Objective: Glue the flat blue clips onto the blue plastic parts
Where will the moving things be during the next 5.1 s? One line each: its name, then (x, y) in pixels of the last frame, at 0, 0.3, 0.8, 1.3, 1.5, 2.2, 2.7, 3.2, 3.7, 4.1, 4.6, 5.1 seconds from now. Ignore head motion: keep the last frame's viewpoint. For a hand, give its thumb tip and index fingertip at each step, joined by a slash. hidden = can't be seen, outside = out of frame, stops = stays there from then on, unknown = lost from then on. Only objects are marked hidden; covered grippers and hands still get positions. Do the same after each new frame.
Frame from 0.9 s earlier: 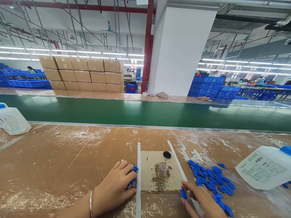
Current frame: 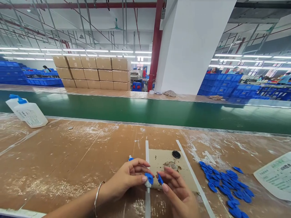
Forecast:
blue plastic part with white stem: (149, 180) (148, 179) (137, 164) (110, 157) (101, 155) stops
blue plastic part with white stem: hidden hidden (143, 165) (143, 165) (142, 167) (144, 171) (143, 171) (145, 176) (141, 177) (120, 150) (116, 151) (111, 153)
flat blue clip: (160, 179) (154, 179) (137, 164) hidden hidden hidden hidden hidden hidden hidden hidden hidden
flat blue clip: hidden hidden hidden hidden (200, 190) (183, 176) (173, 167) (155, 177) (143, 177) hidden hidden hidden
left hand: (148, 179)/(149, 167) (149, 180)/(149, 168) (142, 169)/(142, 163) (134, 157)/(139, 154) (142, 172)/(148, 165) (147, 173)/(144, 169) (145, 168)/(147, 167) (146, 181)/(148, 165) (147, 182)/(149, 169) (123, 149)/(127, 147) (124, 148)/(124, 150) (123, 152)/(123, 154)
right hand: (166, 185)/(166, 170) (158, 185)/(161, 171) (169, 185)/(167, 176) (207, 184)/(201, 184) (203, 186)/(198, 184) (200, 198)/(195, 191) (176, 171)/(172, 161) (160, 181)/(161, 169) (144, 186)/(145, 175) (195, 163)/(193, 162) (204, 169)/(200, 165) (199, 180)/(195, 175)

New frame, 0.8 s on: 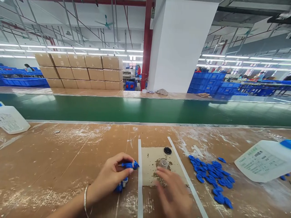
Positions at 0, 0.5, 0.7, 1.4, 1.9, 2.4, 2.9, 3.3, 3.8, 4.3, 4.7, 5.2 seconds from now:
blue plastic part with white stem: (128, 165) (100, 160) (91, 159) stops
blue plastic part with white stem: (135, 165) (135, 165) (134, 167) (134, 171) (134, 171) (135, 176) (131, 178) (111, 152) (106, 154) (101, 156) (97, 158) (97, 158)
flat blue clip: hidden hidden (190, 184) (174, 172) (164, 165) (146, 176) (134, 177) hidden hidden hidden hidden hidden
left hand: (133, 170)/(133, 163) (126, 158)/(131, 155) (135, 172)/(140, 165) (137, 173)/(135, 169) (136, 168)/(138, 167) (137, 181)/(139, 164) (137, 182)/(141, 169) (114, 151)/(119, 148) (116, 149)/(116, 152) (115, 153)/(115, 156) (115, 164)/(129, 165) (118, 163)/(123, 162)
right hand: (159, 183)/(157, 174) (195, 177)/(190, 178) (192, 179)/(188, 178) (190, 191)/(185, 186) (167, 168)/(163, 158) (150, 179)/(152, 168) (135, 186)/(136, 175) (185, 159)/(183, 158) (192, 163)/(190, 159) (189, 175)/(185, 170) (193, 181)/(193, 183) (198, 185)/(193, 184)

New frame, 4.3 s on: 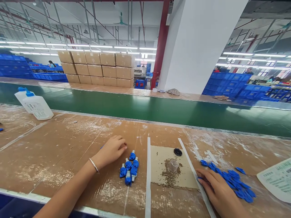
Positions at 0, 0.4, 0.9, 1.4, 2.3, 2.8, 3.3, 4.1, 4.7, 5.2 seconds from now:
blue plastic part with white stem: (132, 156) (132, 156) (128, 154) (139, 155) (147, 172) (146, 171) (126, 155) (103, 137) stops
blue plastic part with white stem: (135, 163) (135, 163) (135, 163) (135, 163) (135, 163) (135, 163) (135, 163) (135, 163) (134, 157) (134, 158)
flat blue clip: hidden hidden hidden (207, 192) (162, 173) (149, 172) hidden hidden hidden hidden
left hand: (125, 146)/(125, 148) (125, 156)/(138, 159) (128, 156)/(132, 155) (140, 158)/(142, 151) (147, 174)/(149, 161) (146, 175)/(148, 160) (121, 144)/(127, 140) (134, 169)/(141, 166) (135, 159)/(137, 159) (133, 160)/(138, 158)
right hand: (199, 177)/(195, 172) (204, 185)/(202, 186) (209, 189)/(203, 187) (210, 195)/(205, 190) (168, 177)/(167, 164) (149, 177)/(156, 166) (199, 162)/(197, 158) (205, 160)/(203, 160) (207, 187)/(200, 178) (202, 200)/(196, 189)

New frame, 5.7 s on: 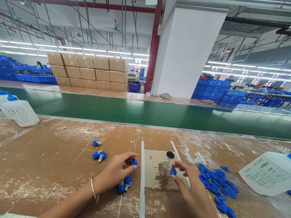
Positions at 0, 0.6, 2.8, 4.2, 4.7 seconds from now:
blue plastic part with white stem: (134, 162) (142, 182) (109, 150) stops
blue plastic part with white stem: hidden hidden (132, 182) (142, 185) (141, 181)
flat blue clip: (173, 171) (156, 181) hidden hidden hidden
flat blue clip: hidden hidden hidden (152, 182) (145, 181)
left hand: (135, 167)/(137, 158) (142, 184)/(145, 168) (130, 188)/(139, 183) (142, 192)/(145, 172) (143, 190)/(145, 171)
right hand: (175, 175)/(174, 164) (162, 185)/(160, 173) unknown

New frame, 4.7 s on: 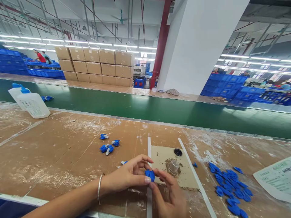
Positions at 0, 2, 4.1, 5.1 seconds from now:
blue plastic part with white stem: (149, 176) (115, 137) stops
blue plastic part with white stem: hidden (132, 164) (128, 149) (127, 148)
left hand: (151, 184)/(153, 165) (132, 167)/(138, 166) (129, 156)/(133, 154) (144, 178)/(148, 173)
right hand: (152, 183)/(157, 172) (216, 191)/(212, 192) unknown

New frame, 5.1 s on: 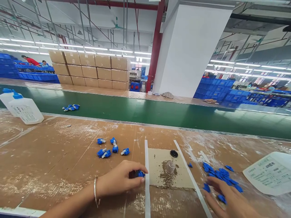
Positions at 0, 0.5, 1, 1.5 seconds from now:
blue plastic part with white stem: (140, 174) (135, 163) (143, 174) (140, 172)
flat blue clip: (206, 188) (170, 166) (152, 172) (143, 172)
left hand: (142, 181)/(147, 176) (143, 163)/(144, 166) (145, 173)/(148, 159) (147, 176)/(148, 164)
right hand: (200, 185)/(200, 175) (172, 170)/(170, 163) (158, 174)/(159, 166) (143, 182)/(145, 171)

